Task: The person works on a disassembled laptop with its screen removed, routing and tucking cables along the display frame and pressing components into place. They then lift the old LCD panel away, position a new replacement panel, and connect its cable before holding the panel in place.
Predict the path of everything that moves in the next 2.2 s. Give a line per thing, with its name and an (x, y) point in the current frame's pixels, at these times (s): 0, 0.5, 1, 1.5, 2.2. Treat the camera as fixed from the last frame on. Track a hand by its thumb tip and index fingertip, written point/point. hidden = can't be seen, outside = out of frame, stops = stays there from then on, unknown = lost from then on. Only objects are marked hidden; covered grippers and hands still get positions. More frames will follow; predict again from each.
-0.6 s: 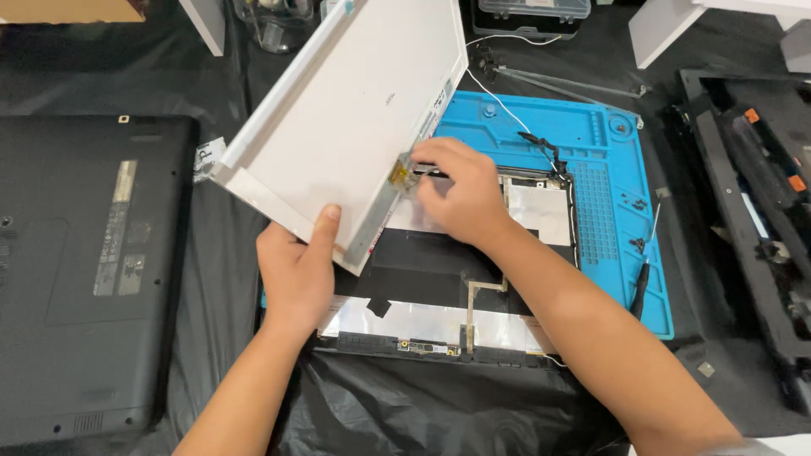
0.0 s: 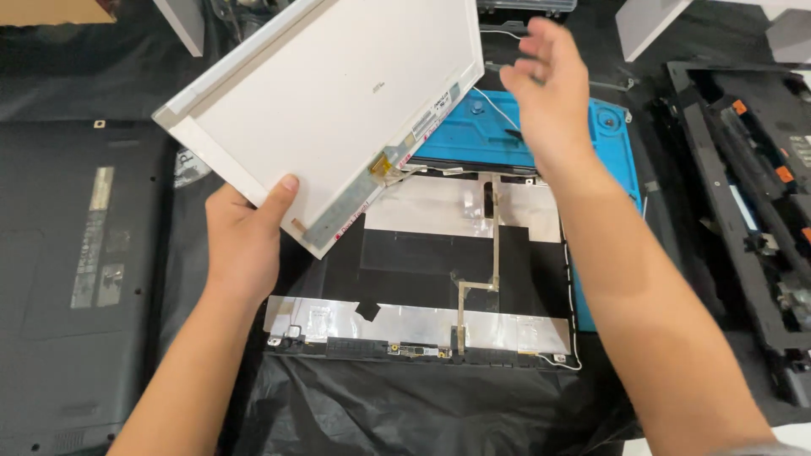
LCD panel with white back: (332, 108) (369, 95) (405, 106) (429, 120) (450, 291)
left hand: (290, 181)/(296, 174) (311, 171)/(315, 160) (308, 181)/(315, 165) (312, 190)/(318, 172) (289, 300)/(322, 268)
right hand: (506, 77)/(529, 27) (499, 61)/outside (547, 70)/(558, 44) (571, 95)/(586, 72) (638, 342)/(625, 313)

